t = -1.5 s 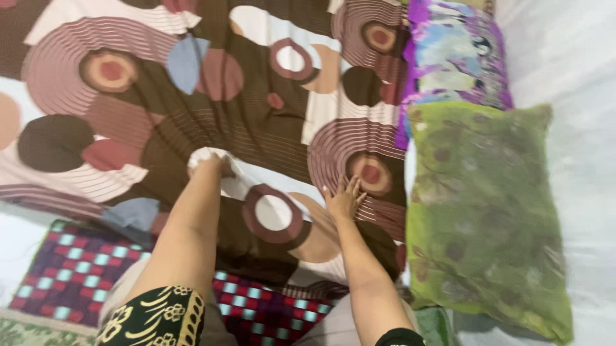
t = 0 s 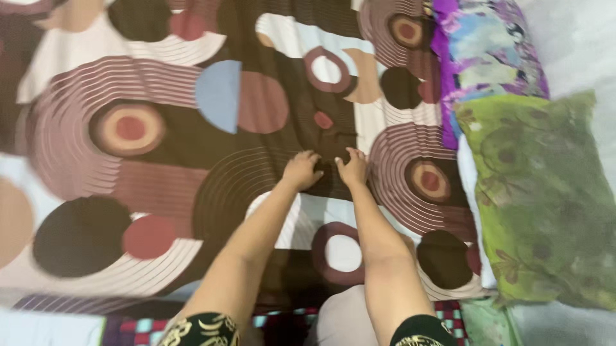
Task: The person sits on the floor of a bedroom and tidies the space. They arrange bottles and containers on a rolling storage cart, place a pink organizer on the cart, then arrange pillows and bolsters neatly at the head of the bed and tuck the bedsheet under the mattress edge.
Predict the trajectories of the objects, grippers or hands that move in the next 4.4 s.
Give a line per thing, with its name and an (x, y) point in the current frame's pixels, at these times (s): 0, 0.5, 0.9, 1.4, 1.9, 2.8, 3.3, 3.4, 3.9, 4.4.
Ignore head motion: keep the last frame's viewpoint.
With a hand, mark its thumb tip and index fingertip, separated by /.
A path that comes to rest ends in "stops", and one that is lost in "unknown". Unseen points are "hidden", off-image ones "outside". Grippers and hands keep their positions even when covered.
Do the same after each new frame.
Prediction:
brown geometric-patterned bedsheet: (231, 139) (275, 122) (289, 101) (243, 116) (186, 86) (234, 57) (202, 21) (198, 24) (179, 17) (208, 15)
left hand: (320, 174)/(315, 154) (307, 157)/(302, 155) (357, 153)/(350, 130) (289, 156)/(283, 132) (221, 137)/(215, 113) (178, 109)/(176, 86) outside (4, 132)/outside outside outside/(10, 194)
right hand: (337, 157)/(347, 148) (329, 165)/(328, 164) (456, 215)/(462, 233) (358, 162)/(372, 144) (237, 146)/(246, 127) (181, 114)/(183, 95) (72, 144)/(79, 130) (60, 142)/(66, 137) (17, 187)/(6, 174) (32, 204)/(32, 203)

